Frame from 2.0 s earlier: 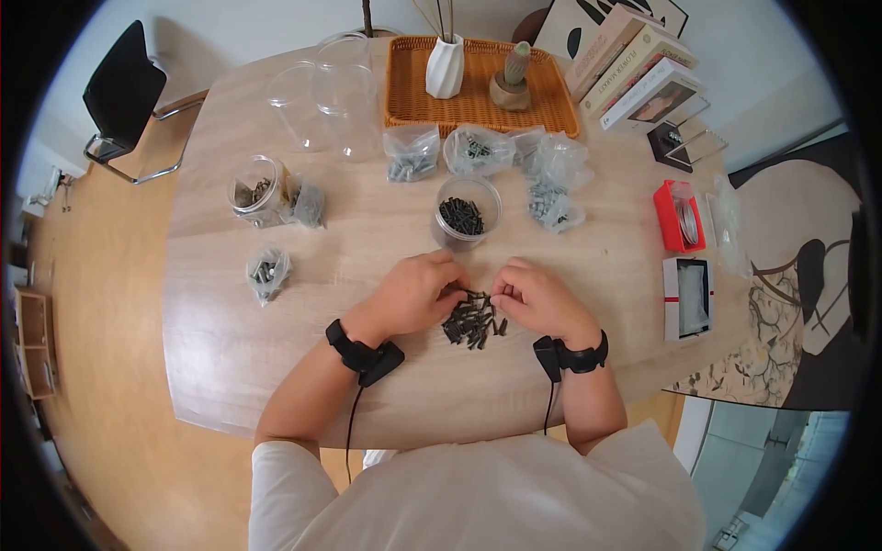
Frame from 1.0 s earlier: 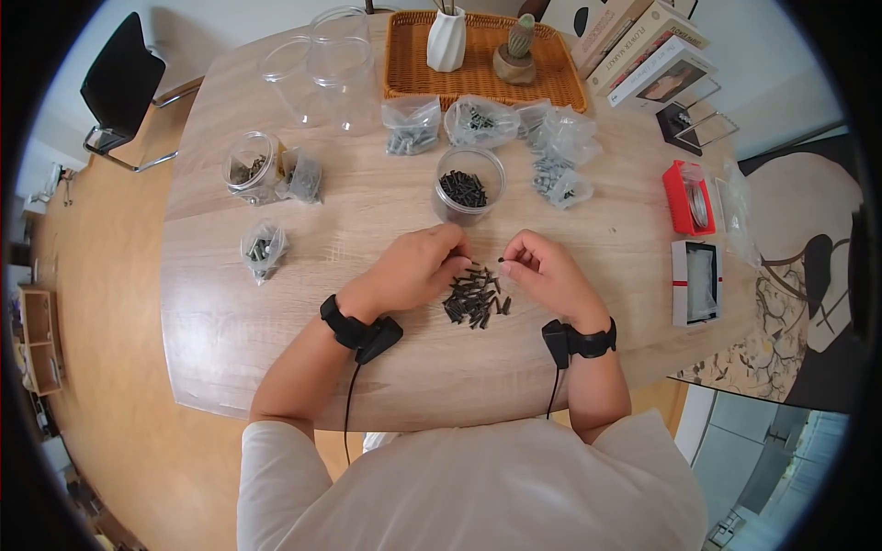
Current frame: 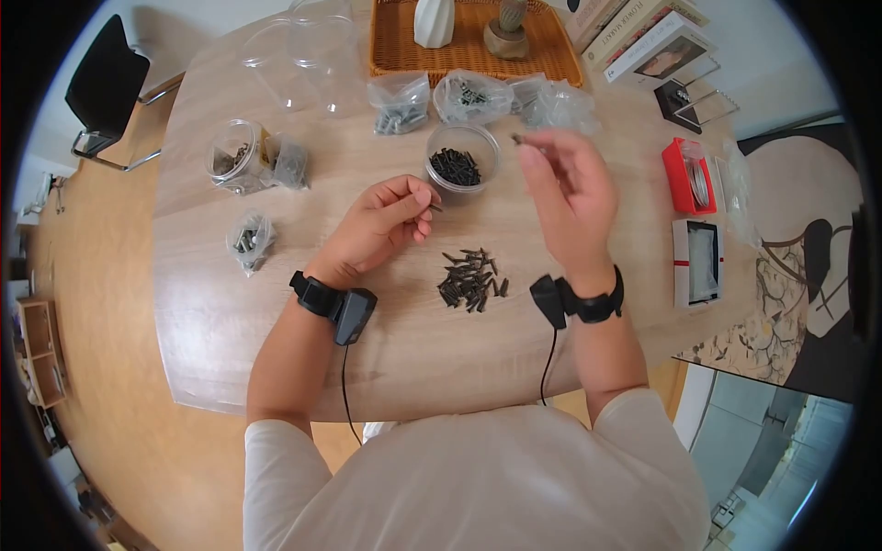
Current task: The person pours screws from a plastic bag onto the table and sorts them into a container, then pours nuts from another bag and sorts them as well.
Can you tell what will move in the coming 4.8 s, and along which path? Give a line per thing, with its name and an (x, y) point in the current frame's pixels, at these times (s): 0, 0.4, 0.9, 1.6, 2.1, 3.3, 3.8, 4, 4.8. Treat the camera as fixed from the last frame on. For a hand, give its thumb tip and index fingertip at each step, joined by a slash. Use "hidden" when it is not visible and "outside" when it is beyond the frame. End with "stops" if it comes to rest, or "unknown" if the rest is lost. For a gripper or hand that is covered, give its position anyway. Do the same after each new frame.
black screw: (436, 208) (423, 182) hidden hidden hidden hidden hidden hidden hidden
left hand: (425, 192)/(431, 202) (407, 176)/(417, 179) (449, 183)/(445, 168) (433, 258)/(450, 248) (437, 260)/(451, 249) (443, 180)/(451, 153) (466, 256)/(474, 243) (467, 250)/(475, 238) (476, 261)/(476, 251)
right hand: (526, 156)/(531, 142) (518, 183)/(518, 182) (504, 194)/(507, 196) (497, 258)/(499, 250) (497, 263)/(504, 254) (497, 259)/(501, 250) (500, 256)/(505, 250) (498, 256)/(502, 248) (497, 249)/(503, 244)

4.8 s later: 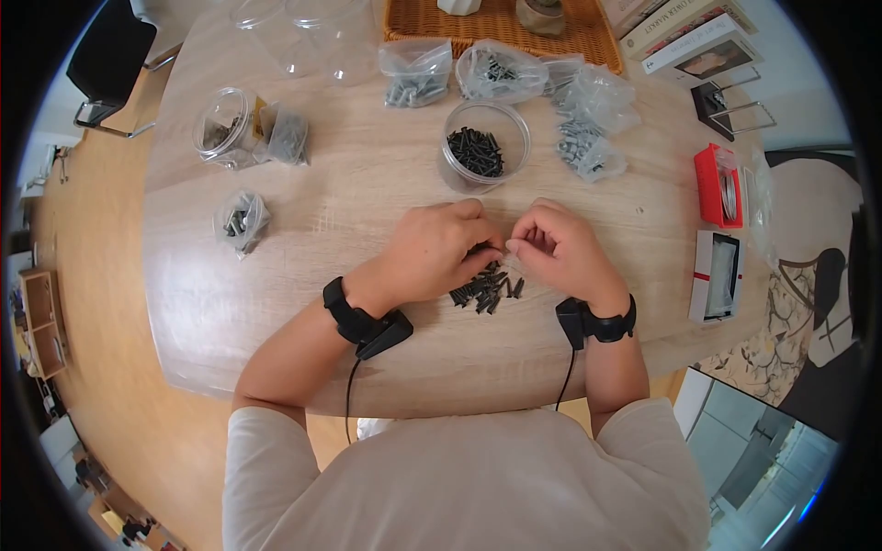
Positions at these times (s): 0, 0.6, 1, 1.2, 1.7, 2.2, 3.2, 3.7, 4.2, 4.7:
black screw: (507, 249) (559, 189) hidden hidden hidden hidden hidden hidden hidden hidden
black screw: (518, 288) (518, 288) (518, 288) (518, 288) (520, 261) (522, 223) hidden hidden hidden hidden
left hand: (491, 258)/(492, 247) (491, 240)/(487, 236) (486, 235)/(484, 231) (489, 238)/(486, 231) (490, 241)/(488, 236) (491, 242)/(488, 237) (486, 241)/(486, 236) (476, 240)/(486, 237) (452, 164)/(446, 104) (487, 249)/(493, 241)
right hand: (515, 246)/(523, 242) (558, 183)/(565, 168) (552, 156)/(560, 129) (545, 238)/(540, 225) (523, 284)/(519, 276) (526, 235)/(530, 224) (530, 256)/(530, 247) (510, 228)/(514, 228) (509, 226)/(515, 226) (515, 247)/(517, 235)

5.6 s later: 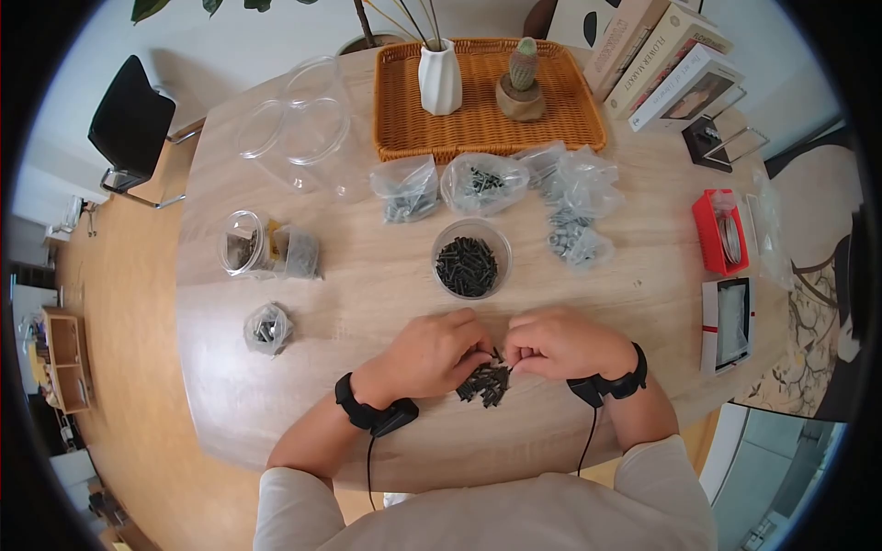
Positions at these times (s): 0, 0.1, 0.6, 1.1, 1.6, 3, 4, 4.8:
black screw: (511, 368) (510, 366) (522, 324) hidden hidden hidden hidden hidden
right hand: (520, 372)/(521, 363) (516, 368)/(519, 359) (518, 334)/(524, 324) (515, 278)/(521, 269) (510, 364)/(519, 348) (509, 372)/(511, 352) (498, 353)/(504, 343) (518, 320)/(515, 309)

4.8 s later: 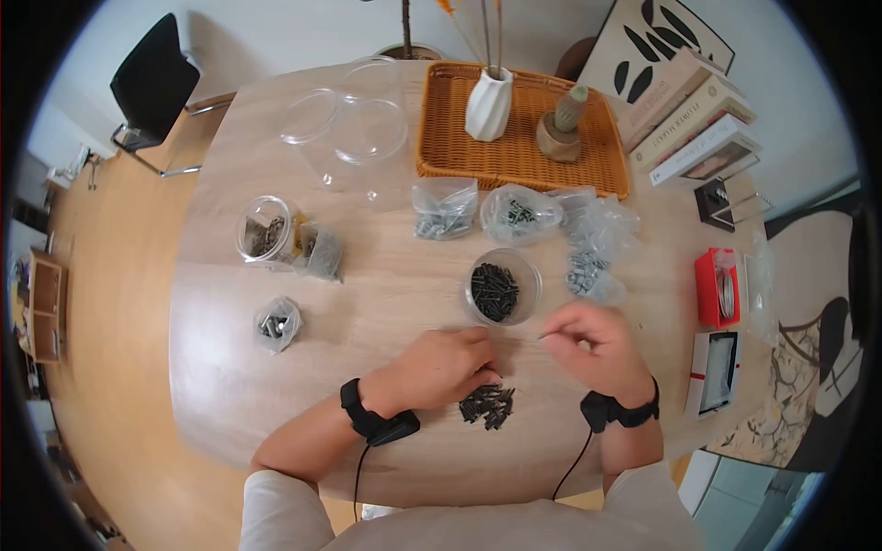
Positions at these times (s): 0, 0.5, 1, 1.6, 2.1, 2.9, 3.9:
left hand: (492, 377)/(486, 366) (498, 374)/(489, 360) (509, 395)/(510, 386) (490, 370)/(499, 362) (481, 382)/(489, 373) (480, 378)/(486, 367) (493, 353)/(501, 343)
right hand: (539, 349)/(538, 339) (556, 340)/(559, 331) (519, 364)/(528, 363) (517, 364)/(527, 365) (518, 397)/(511, 385) (512, 393)/(506, 382) (515, 394)/(516, 387)

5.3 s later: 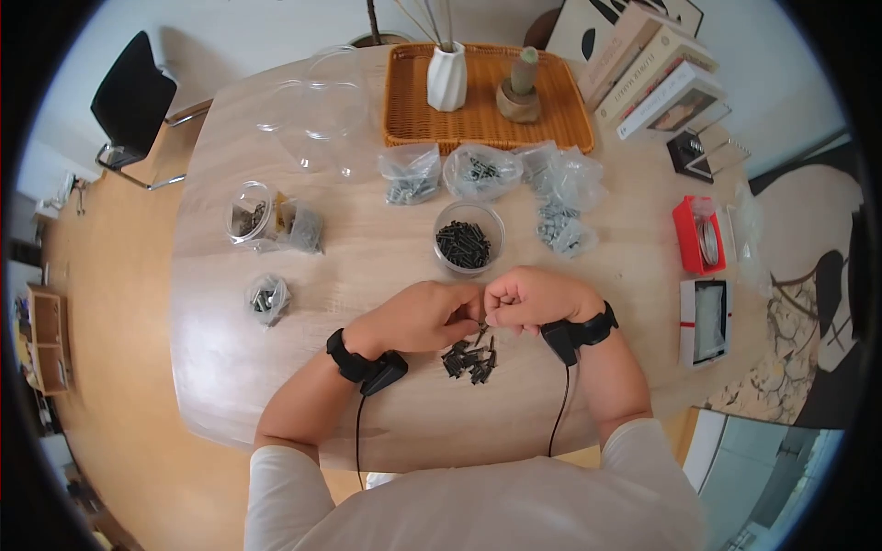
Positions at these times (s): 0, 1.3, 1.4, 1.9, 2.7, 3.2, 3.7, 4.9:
black screw: hidden (480, 348) (480, 347) (486, 329) (494, 300) (531, 266) hidden hidden
left hand: (469, 328)/(470, 316) (480, 312)/(468, 318) (479, 312)/(466, 318) (491, 316)/(485, 311) (472, 337)/(475, 323) (480, 343)/(471, 316) (479, 341)/(473, 316) (465, 328)/(461, 313)
right hand: (490, 323)/(498, 326) (495, 344)/(493, 337) (495, 343)/(494, 337) (498, 318)/(501, 310) (500, 310)/(492, 298) (533, 276)/(532, 254) (521, 250)/(556, 208) (498, 270)/(524, 293)

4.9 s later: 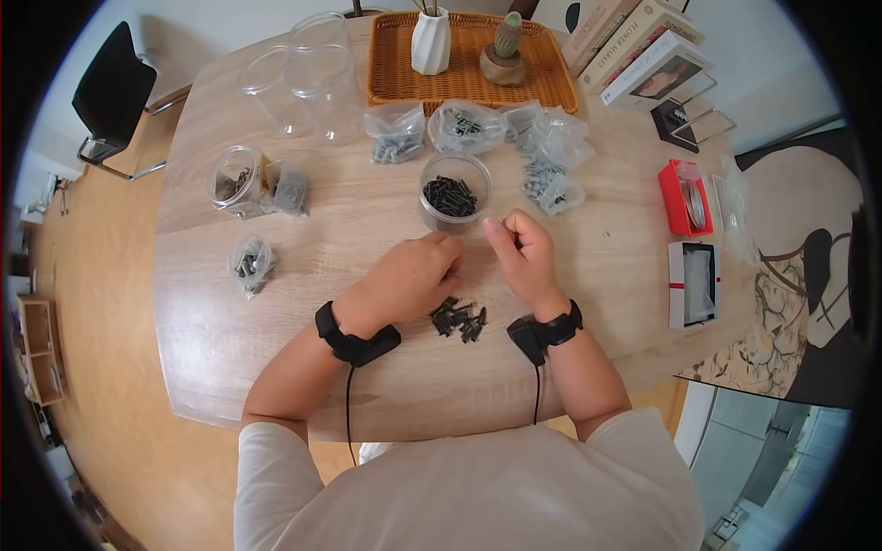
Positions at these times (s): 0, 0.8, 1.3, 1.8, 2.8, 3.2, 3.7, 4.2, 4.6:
pile of black screws: (458, 320) (458, 320) (458, 320) (458, 320) (459, 307) stops
left hand: (454, 284)/(449, 268) (424, 278)/(433, 264) (433, 277)/(436, 271) (445, 207)/(452, 173) (442, 318)/(451, 280) (446, 299)/(446, 275) (444, 293)/(444, 276) stops
right hand: (486, 222)/(512, 246) (485, 222)/(510, 246) (484, 223)/(510, 246) (484, 224)/(510, 247) (468, 321)/(477, 274) (471, 289)/(480, 271) (494, 315)/(494, 289) (497, 323)/(500, 306) (507, 318)/(510, 306)

